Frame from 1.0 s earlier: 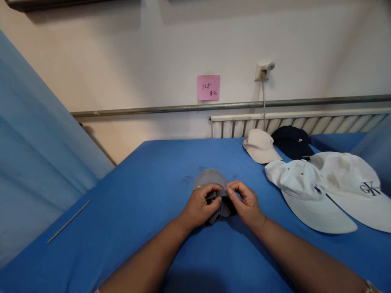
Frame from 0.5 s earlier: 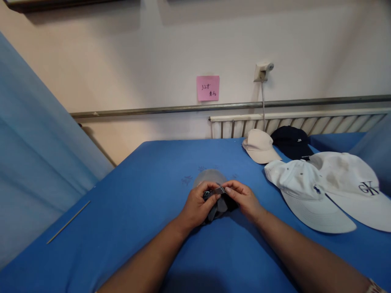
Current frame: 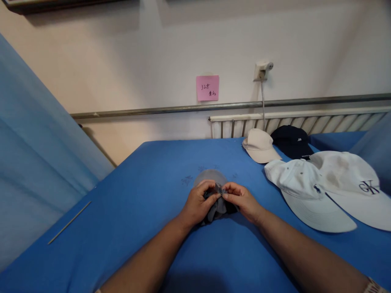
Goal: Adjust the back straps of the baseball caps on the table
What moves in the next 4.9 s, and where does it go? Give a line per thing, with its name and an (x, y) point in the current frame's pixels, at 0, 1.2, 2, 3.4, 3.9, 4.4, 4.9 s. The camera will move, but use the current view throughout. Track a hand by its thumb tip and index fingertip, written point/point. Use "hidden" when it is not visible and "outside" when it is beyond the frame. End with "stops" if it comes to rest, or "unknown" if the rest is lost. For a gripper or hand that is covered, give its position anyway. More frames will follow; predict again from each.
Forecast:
left hand: (218, 195)/(219, 191) (221, 194)/(218, 187) (216, 189)/(217, 190) (215, 197)/(209, 199) (213, 196)/(209, 198) (217, 195)/(210, 199) (215, 190)/(214, 192)
right hand: (223, 196)/(223, 193) (221, 193)/(220, 189) (221, 196)/(217, 190) (219, 202)/(213, 196) (219, 202)/(214, 195) (218, 201)/(213, 195) (220, 199)/(216, 192)

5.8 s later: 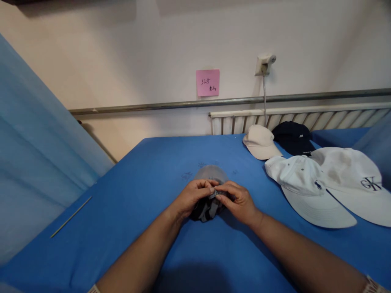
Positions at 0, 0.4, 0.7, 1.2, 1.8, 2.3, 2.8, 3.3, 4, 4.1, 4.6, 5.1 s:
left hand: (215, 190)/(212, 195) (215, 187)/(212, 189) (214, 187)/(210, 193) (214, 188)/(210, 192) (215, 189)/(210, 195) (218, 189)/(214, 194) (217, 190)/(219, 185) (217, 193)/(217, 188) (218, 191)/(217, 187) (218, 191)/(217, 187) (218, 191)/(216, 189) (221, 196)/(219, 188)
right hand: (218, 197)/(213, 190) (220, 194)/(216, 188) (219, 197)/(214, 189) (220, 194)/(217, 188) (219, 197)/(219, 192) (217, 199)/(218, 194) (222, 193)/(222, 190) (225, 191)/(223, 193) (229, 188)/(226, 188) (228, 188)/(226, 187) (226, 190)/(223, 189) (228, 190)/(226, 184)

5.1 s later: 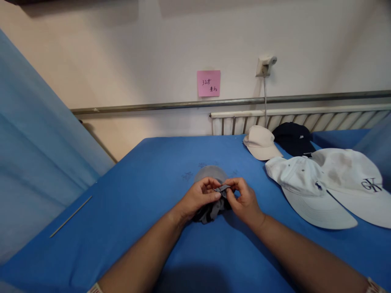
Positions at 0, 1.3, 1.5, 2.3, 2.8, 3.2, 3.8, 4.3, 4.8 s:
right hand: (228, 190)/(227, 184) (224, 195)/(225, 191) (226, 190)/(229, 192) (221, 199)/(222, 195) (223, 201)/(225, 200) (221, 196)/(224, 187) (225, 192)/(228, 197) (225, 195)/(229, 200) (229, 189)/(230, 194)

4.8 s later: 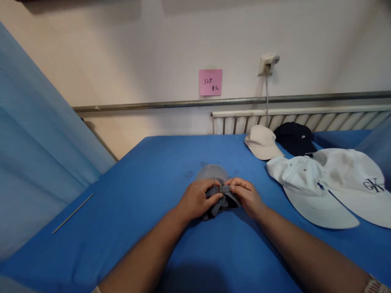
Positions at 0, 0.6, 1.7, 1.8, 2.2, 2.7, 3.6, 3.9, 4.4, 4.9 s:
gray baseball cap with white lettering: (216, 193) (216, 194) (217, 207) (217, 207) (218, 208) (225, 200) (220, 204) (223, 204) (223, 204) (217, 195)
left hand: (220, 195)/(223, 188) (220, 197)/(221, 190) (209, 217)/(218, 214) (210, 215)/(217, 213) (213, 199)/(218, 195) (208, 179)/(208, 175) (203, 179)/(206, 180) (208, 184)/(208, 185) (224, 197)/(222, 182) (205, 183)/(211, 179)
right hand: (230, 187)/(231, 192) (225, 196)/(221, 192) (220, 197)/(224, 204) (221, 194)/(224, 202) (222, 198)/(220, 193) (236, 183)/(235, 180) (228, 197)/(227, 192) (228, 189)/(227, 187) (228, 192)/(221, 190) (227, 197)/(220, 187)

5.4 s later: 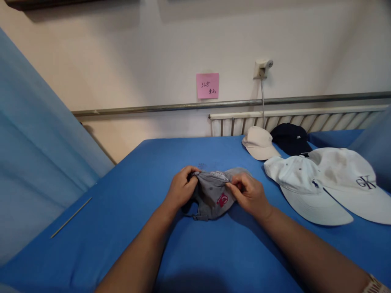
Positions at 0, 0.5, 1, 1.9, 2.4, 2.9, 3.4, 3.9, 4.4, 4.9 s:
gray baseball cap with white lettering: (216, 193) (213, 201) (215, 199) (219, 214) (226, 207) (226, 209) (227, 209) (226, 201) (231, 209) (225, 214)
left hand: (195, 177)/(201, 173) (205, 181)/(206, 179) (202, 176)/(203, 176) (211, 183)/(216, 185) (212, 195)/(217, 195) (212, 198)/(213, 198) (210, 198)/(210, 200) (192, 181)/(193, 183) (199, 186)/(199, 187) (193, 187)/(196, 184)
right hand: (230, 185)/(233, 188) (221, 204)/(216, 191) (227, 191)/(224, 189) (219, 202)/(224, 200) (228, 185)/(232, 189) (226, 190)/(228, 193) (225, 190)/(228, 193) (231, 181)/(236, 186) (236, 175)/(242, 183) (223, 190)/(226, 194)

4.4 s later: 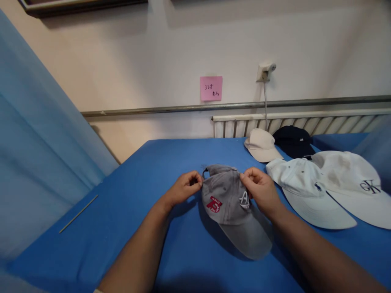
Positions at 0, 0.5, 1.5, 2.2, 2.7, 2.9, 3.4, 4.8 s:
gray baseball cap with white lettering: (233, 209) (227, 214) (226, 216) (222, 214) (223, 223) (223, 222) (217, 216) (250, 165)
left hand: (202, 186)/(202, 187) (196, 187)/(198, 184) (209, 187)/(209, 186) (208, 182)/(209, 176) (211, 185)/(210, 184) (206, 184)/(207, 183) (203, 179)/(205, 175) (247, 139)/(247, 137)
right hand: (239, 176)/(244, 183) (225, 190)/(228, 195) (227, 187)/(227, 191) (225, 195)/(225, 199) (222, 201)/(224, 205) (222, 199)/(225, 203) (233, 176)/(236, 181) (262, 186)/(267, 185)

